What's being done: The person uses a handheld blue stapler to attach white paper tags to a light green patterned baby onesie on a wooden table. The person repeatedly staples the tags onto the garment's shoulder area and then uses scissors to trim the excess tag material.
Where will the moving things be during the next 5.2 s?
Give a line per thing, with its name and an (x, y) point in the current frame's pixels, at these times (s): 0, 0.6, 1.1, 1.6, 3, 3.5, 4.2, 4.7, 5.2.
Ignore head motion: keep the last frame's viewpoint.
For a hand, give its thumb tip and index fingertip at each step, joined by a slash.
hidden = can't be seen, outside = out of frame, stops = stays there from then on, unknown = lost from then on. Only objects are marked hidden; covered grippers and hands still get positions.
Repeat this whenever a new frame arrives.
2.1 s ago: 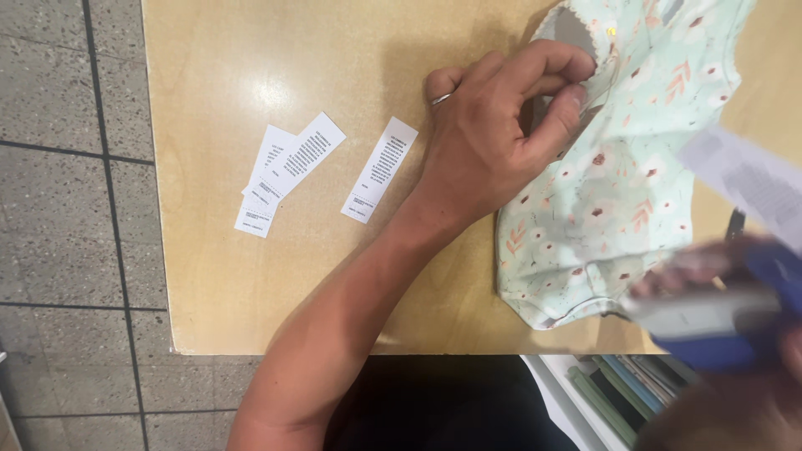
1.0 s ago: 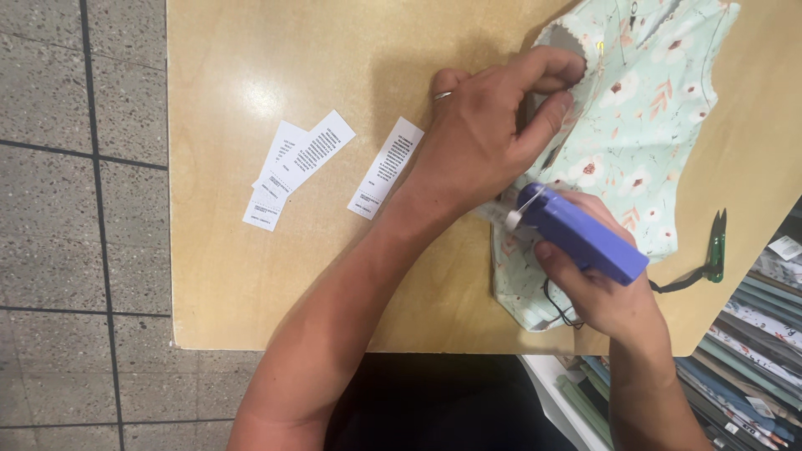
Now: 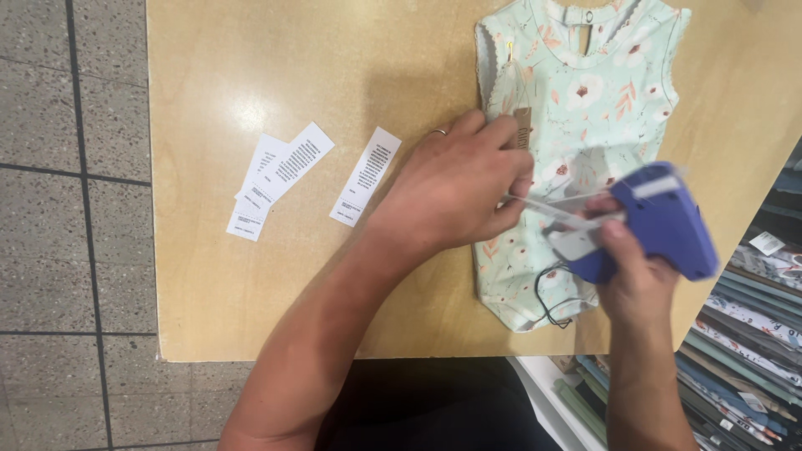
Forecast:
blue tagging gun: (649, 225) (688, 289) (663, 256) (665, 237) (647, 200) (617, 181) (617, 183) (624, 195) (601, 185)
white paper tag: (549, 212) (568, 190) (611, 164) (604, 191) (544, 133) (548, 139) (567, 113) (590, 133) (538, 190)
left hand: (519, 202)/(509, 197) (566, 177)/(573, 171) (593, 184)/(627, 145) (581, 176)/(613, 137) (532, 114)/(517, 91) (538, 114)/(546, 93) (557, 127)/(579, 103) (570, 155)/(599, 123) (508, 108)/(489, 78)
right hand: (611, 227)/(607, 204) (650, 302)/(643, 225) (623, 262)/(628, 194) (629, 243)/(613, 200) (617, 216)/(596, 155) (586, 199)/(569, 130) (593, 193)/(580, 136) (607, 204)/(609, 143) (580, 194)/(567, 159)

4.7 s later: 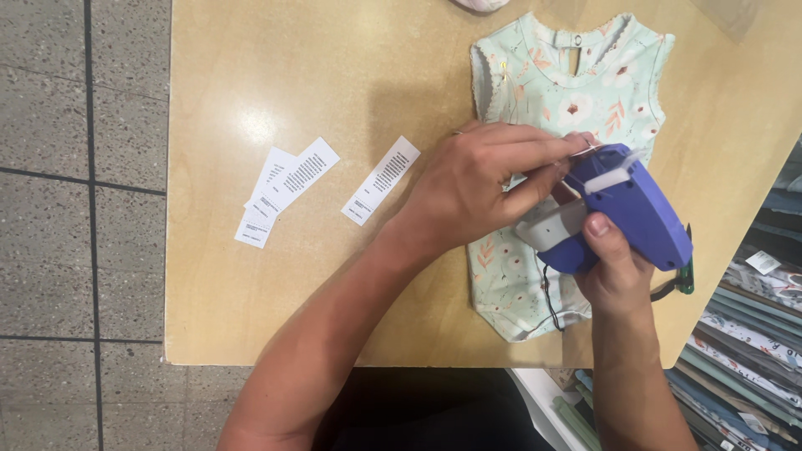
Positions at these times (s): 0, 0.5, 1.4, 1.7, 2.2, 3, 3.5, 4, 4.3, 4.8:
blue tagging gun: (614, 210) (593, 201) (586, 191) (584, 189) (580, 188) (582, 168) (575, 168) (575, 167) (576, 199) (594, 213)
white paper tag: (580, 152) (533, 205) (520, 191) (518, 190) (514, 189) hidden hidden hidden hidden (521, 174)
left hand: (562, 172)/(589, 143) (505, 127)/(487, 99) (524, 129)/(532, 102) (527, 131)/(537, 102) (525, 134)/(539, 113) (515, 134)/(558, 95) (507, 134)/(549, 99) (518, 144)/(548, 99) (535, 124)/(548, 137) (519, 103)/(523, 127)
right hand: (598, 219)/(600, 161) (573, 210)/(561, 176) (558, 198)/(557, 161) (556, 197)/(555, 161) (552, 194)/(550, 161) (552, 177)/(522, 188) (537, 164)/(514, 176) (511, 168)/(509, 187) (512, 198)/(516, 208) (558, 213)/(534, 204)

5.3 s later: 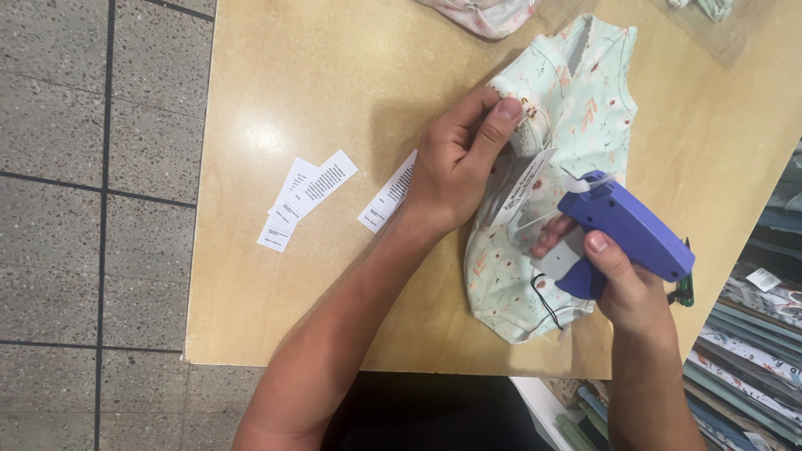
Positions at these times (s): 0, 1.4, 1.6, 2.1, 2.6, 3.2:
blue tagging gun: (617, 231) (700, 111) stops
light green floral baby onesie: (551, 182) (543, 183) (544, 189) (554, 229) (559, 268) (569, 276)
white paper tag: (521, 188) hidden (486, 184) (494, 221) (484, 264) (501, 257)
left hand: (513, 111)/(497, 149) (492, 143)/(491, 126) (487, 148)/(482, 150) (489, 204)/(492, 184) (486, 248)/(481, 220) (512, 232)/(510, 226)
right hand: (592, 239)/(556, 233) (696, 157)/(742, 115) (540, 275)/(555, 240) (512, 314)/(530, 277) (513, 332)/(533, 298) (642, 277)/(670, 257)

